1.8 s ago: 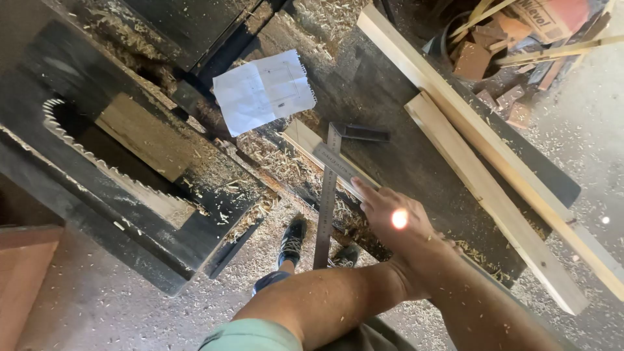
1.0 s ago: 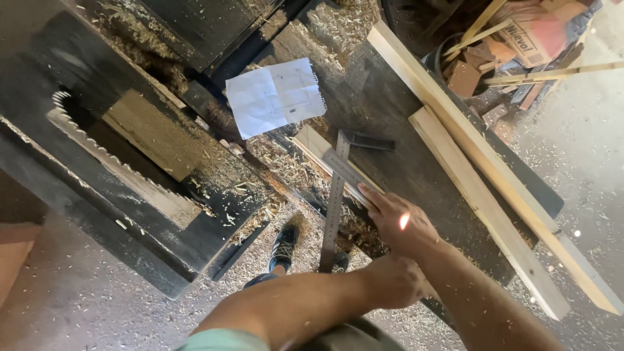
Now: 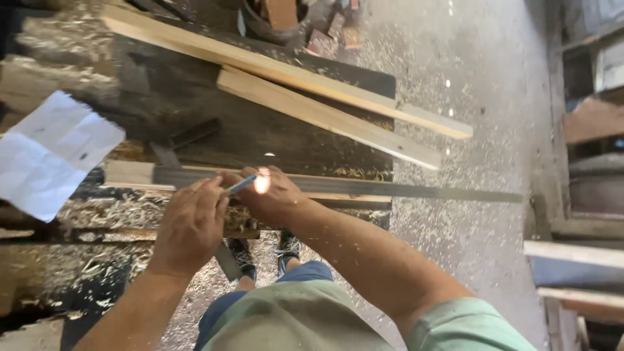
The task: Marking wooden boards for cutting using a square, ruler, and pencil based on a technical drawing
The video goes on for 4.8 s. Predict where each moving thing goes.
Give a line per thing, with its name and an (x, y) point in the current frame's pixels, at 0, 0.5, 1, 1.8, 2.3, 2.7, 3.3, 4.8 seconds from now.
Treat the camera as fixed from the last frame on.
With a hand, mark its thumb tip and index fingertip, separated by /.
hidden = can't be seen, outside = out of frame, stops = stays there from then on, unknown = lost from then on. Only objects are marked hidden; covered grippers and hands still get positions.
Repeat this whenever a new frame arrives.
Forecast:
long steel ruler: (341, 186) (352, 186) (354, 184) (351, 188) (343, 189) (344, 188) (341, 185) (302, 165)
white and blue pen: (241, 184) (245, 180) (247, 179) (244, 187) (246, 187) (246, 184) (244, 179) (89, 139)
left hand: (229, 202)/(223, 196) (237, 196)/(227, 195) (239, 195)/(230, 186) (219, 202)/(225, 192) (233, 201)/(229, 193) (229, 198)/(229, 200) (234, 195)/(228, 197) (110, 138)/(117, 152)
right hand: (236, 195)/(221, 178) (251, 194)/(250, 192) (377, 193)/(374, 183) (394, 200)/(392, 186) (396, 201)/(392, 188) (395, 200)/(391, 179) (246, 172)/(241, 164) (230, 152)/(226, 135)

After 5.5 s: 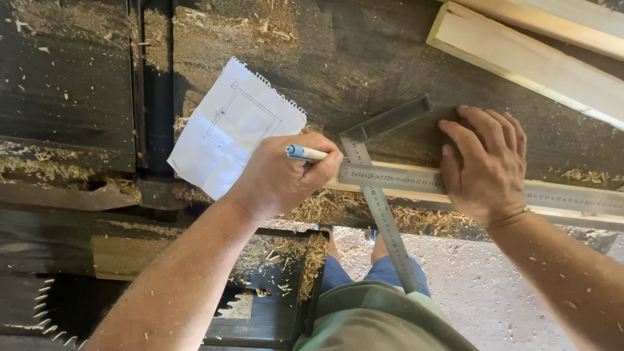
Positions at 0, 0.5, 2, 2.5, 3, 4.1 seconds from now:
long steel ruler: (585, 200) (576, 188) (537, 158) (534, 156) stops
left hand: (336, 155)/(334, 169) (331, 145)/(331, 160) (329, 144)/(331, 140) (331, 147)/(329, 141) (335, 152)/(331, 144) (335, 150)/(331, 145)

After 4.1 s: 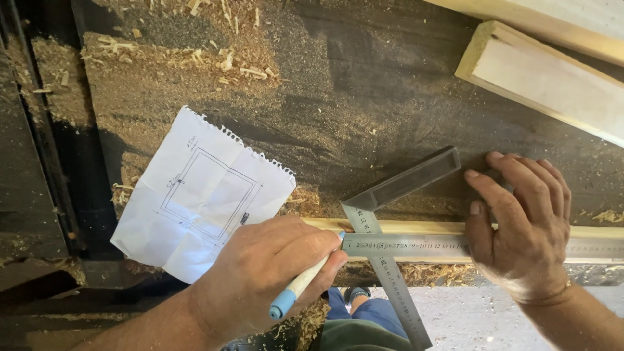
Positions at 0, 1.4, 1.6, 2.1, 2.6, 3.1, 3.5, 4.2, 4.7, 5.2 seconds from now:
long steel ruler: (600, 247) outside outside outside outside outside outside outside outside outside
white and blue pen: (304, 279) (298, 277) (332, 236) (334, 208) (335, 201) (330, 196) (330, 198) (324, 196) stops
left hand: (340, 254)/(334, 248) (327, 279)/(332, 238) (342, 232)/(358, 201) (351, 193)/(345, 173) (353, 191)/(342, 160) (348, 187)/(337, 158) (345, 189)/(338, 162) (334, 189)/(331, 166) (339, 188)/(335, 159) (339, 188)/(335, 161)
right hand: (480, 200)/(473, 174) (496, 220)/(494, 187) (498, 215)/(494, 193) (529, 234)/(522, 216) (545, 242)/(536, 225) (541, 246)/(532, 231) (506, 269)/(502, 251) (471, 279)/(473, 254) (461, 275)/(464, 253) (467, 275)/(470, 251)

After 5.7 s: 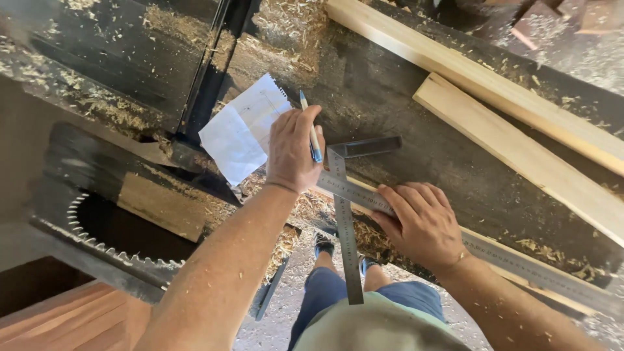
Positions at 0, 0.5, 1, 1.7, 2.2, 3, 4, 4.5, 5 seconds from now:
long steel ruler: (527, 268) (499, 278) (515, 275) (522, 273) (530, 271) (536, 271) (537, 284) (519, 275) (543, 281)
white and blue pen: (310, 127) (296, 128) (292, 217) (311, 281) (320, 263) (331, 242) (328, 236) (328, 240) (327, 244)
left hand: (318, 129)/(320, 110) (305, 128)/(304, 108) (313, 217)/(302, 190) (329, 266)/(328, 252) (344, 246)/(342, 243) (350, 247)/(343, 259) (344, 241)/(345, 243) (343, 247)/(344, 233) (344, 250)/(345, 256)
right hand: (373, 213)/(380, 187) (368, 216)/(376, 189) (369, 217)/(378, 189) (372, 215)/(380, 194) (369, 217)/(382, 206) (387, 217)/(396, 202) (376, 220)/(384, 199) (376, 220)/(386, 202) (383, 221)/(393, 206)

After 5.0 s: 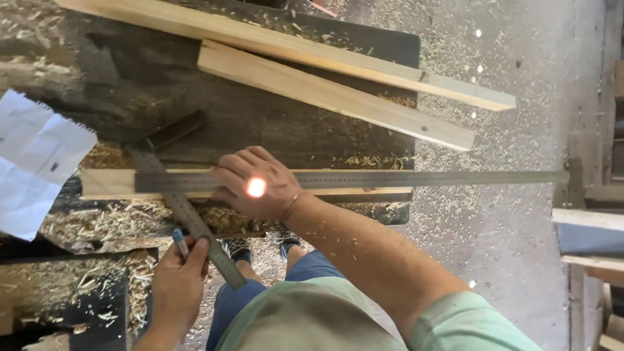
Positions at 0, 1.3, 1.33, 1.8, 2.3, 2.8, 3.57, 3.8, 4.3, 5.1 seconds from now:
long steel ruler: (356, 179) (322, 195) (322, 196) (326, 197) (328, 198) (338, 182) (365, 178) (365, 179) (364, 181) (337, 193)
try square with black handle: (174, 197) (154, 204) (149, 207) (119, 216) (132, 209) (128, 201) (132, 198) (132, 198) (132, 197) (127, 208)
white and blue pen: (181, 245) (166, 233) (163, 234) (134, 241) (145, 229) stops
left hand: (204, 242)/(208, 246) (187, 231)/(197, 233) (182, 232)/(194, 233) (158, 232)/(170, 237) (168, 225)/(180, 223) (172, 221)/(181, 244) (170, 227)/(176, 236) (171, 226)/(178, 232) (172, 226)/(178, 241) (165, 223)/(173, 234)
right hand: (210, 192)/(213, 173) (207, 198)/(203, 175) (207, 198)/(202, 176) (207, 199)/(200, 175) (205, 197)/(200, 173) (215, 196)/(209, 171) (216, 192)/(215, 168) (216, 192)/(215, 168) (216, 192)/(215, 171) (211, 193)/(203, 171)

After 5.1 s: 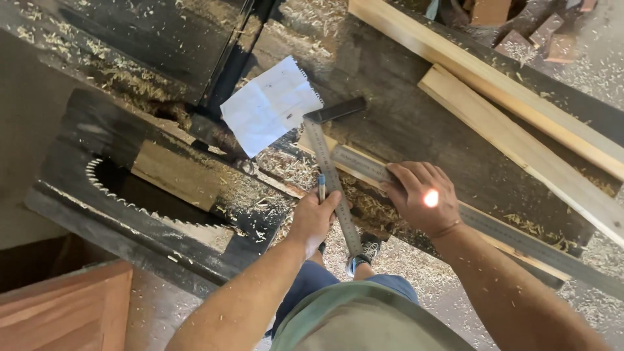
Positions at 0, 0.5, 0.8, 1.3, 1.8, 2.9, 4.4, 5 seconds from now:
long steel ruler: (512, 239) (502, 234) (499, 232) (510, 229) (534, 237) (548, 245) (496, 220) (499, 222)
try square with black handle: (326, 166) (324, 163) (320, 164) (303, 150) (301, 150) (304, 148) (281, 137) (285, 138)
white and blue pen: (322, 189) (320, 187) (312, 187) (293, 178) (292, 178) (292, 177) (264, 163) (269, 162)
left hand: (339, 190)/(338, 201) (339, 189)/(338, 201) (331, 187)/(334, 197) (308, 187)/(316, 194) (307, 189)/(310, 194) (309, 182)/(306, 197) (285, 166)/(287, 167) (288, 166)/(288, 168)
right hand: (383, 184)/(388, 165) (382, 184)/(386, 165) (382, 184)/(386, 165) (381, 183)/(388, 164) (395, 182)/(401, 167) (410, 184)/(416, 175) (385, 183)/(387, 165) (380, 179)/(382, 164)

